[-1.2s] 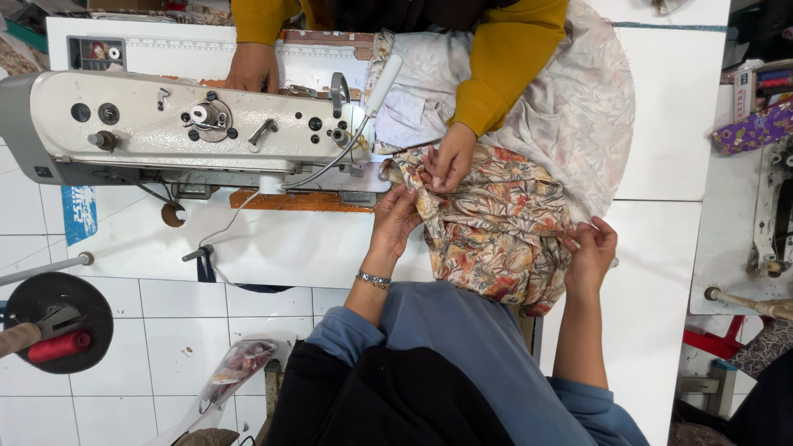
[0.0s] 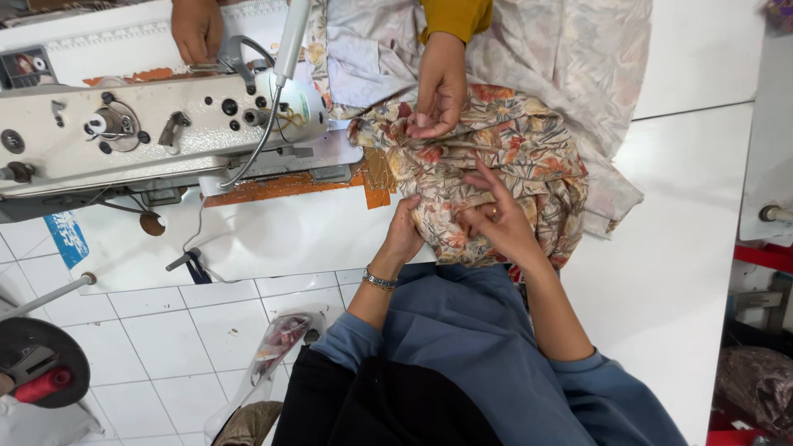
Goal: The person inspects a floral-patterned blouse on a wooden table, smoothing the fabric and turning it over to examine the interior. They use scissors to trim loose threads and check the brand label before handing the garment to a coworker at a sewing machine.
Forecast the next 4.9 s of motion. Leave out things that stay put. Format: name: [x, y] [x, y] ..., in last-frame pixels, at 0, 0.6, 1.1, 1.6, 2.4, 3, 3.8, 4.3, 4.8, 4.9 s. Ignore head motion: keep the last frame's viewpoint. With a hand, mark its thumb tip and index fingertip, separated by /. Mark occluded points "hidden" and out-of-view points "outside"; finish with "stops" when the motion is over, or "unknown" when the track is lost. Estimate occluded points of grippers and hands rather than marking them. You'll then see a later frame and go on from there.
floral-patterned blouse: [493, 173] [484, 172] [484, 171] [493, 182] [483, 186] [462, 193] [521, 173] stops
left hand: [422, 182]/[450, 176] [404, 196]/[436, 191] [431, 221]/[439, 181] [415, 199]/[422, 173] [430, 238]/[452, 238] [346, 213]/[359, 211] [375, 229]/[369, 213] [394, 254]/[361, 222] [389, 260]/[368, 229] [385, 261]/[370, 230]
right hand: [462, 204]/[470, 164] [468, 224]/[471, 224] [486, 209]/[492, 203] [447, 237]/[460, 238] [486, 214]/[488, 206] [496, 253]/[530, 205] [607, 168]/[665, 134] [605, 194]/[656, 180] [618, 198]/[654, 183] [618, 197]/[655, 182]

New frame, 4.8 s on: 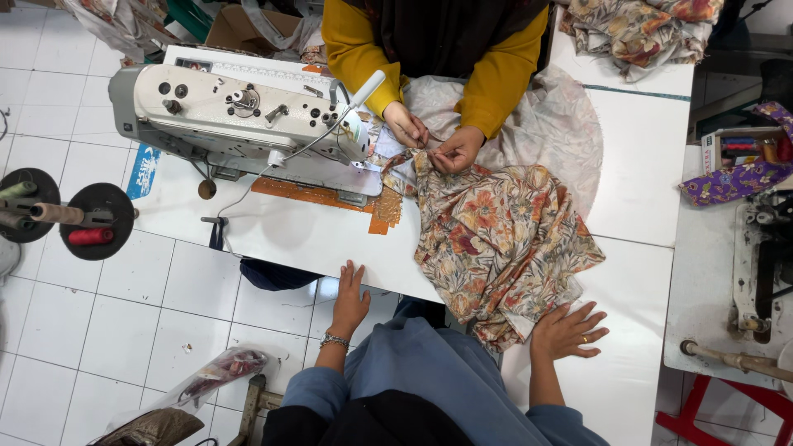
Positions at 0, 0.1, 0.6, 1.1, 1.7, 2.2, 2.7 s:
left hand: [372, 285]/[367, 251] [369, 284]/[368, 252] [347, 293]/[335, 260] [290, 378]/[255, 379] [125, 416]/[117, 408] [139, 427]/[133, 424] outside
right hand: [572, 293]/[605, 293] [572, 292]/[605, 291] [571, 291]/[603, 292] [454, 229]/[477, 203] [210, 284]/[199, 272] [101, 238]/[99, 228] outside

